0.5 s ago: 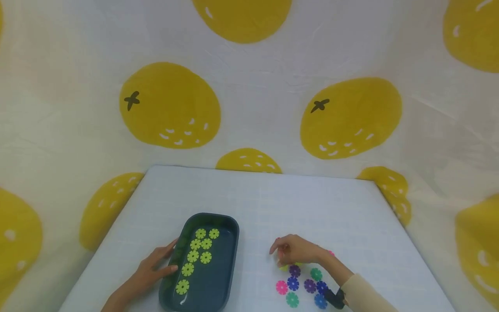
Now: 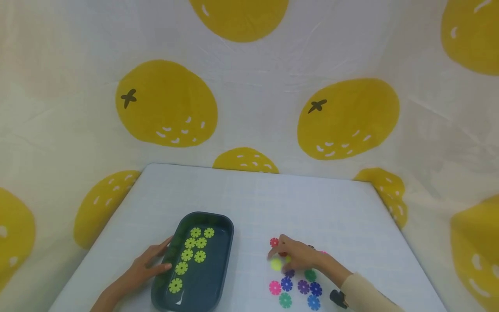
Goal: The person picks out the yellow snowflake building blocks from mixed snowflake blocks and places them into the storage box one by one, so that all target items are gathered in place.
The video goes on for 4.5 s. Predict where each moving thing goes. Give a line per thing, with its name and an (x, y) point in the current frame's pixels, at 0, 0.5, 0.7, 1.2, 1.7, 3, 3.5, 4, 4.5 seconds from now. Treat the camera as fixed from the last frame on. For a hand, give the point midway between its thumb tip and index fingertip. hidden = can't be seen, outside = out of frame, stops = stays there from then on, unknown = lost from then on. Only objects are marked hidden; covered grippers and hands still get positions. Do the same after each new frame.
yellow snowflake block: (276, 263) (276, 263) (276, 263) (276, 263) (277, 264) (271, 261) (266, 262) (257, 267) (246, 270)
right hand: (274, 268) (274, 269) (274, 269) (275, 269) (273, 269) (267, 265) (264, 266) (254, 270) (241, 272)

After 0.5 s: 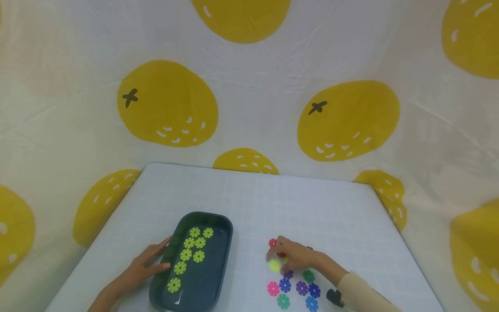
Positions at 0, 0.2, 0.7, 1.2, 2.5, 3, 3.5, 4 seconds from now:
yellow snowflake block: (274, 265) (274, 265) (274, 265) (276, 265) (269, 262) (265, 263) (256, 268) (244, 271)
right hand: (272, 269) (273, 270) (273, 270) (272, 270) (266, 266) (262, 266) (252, 271) (239, 273)

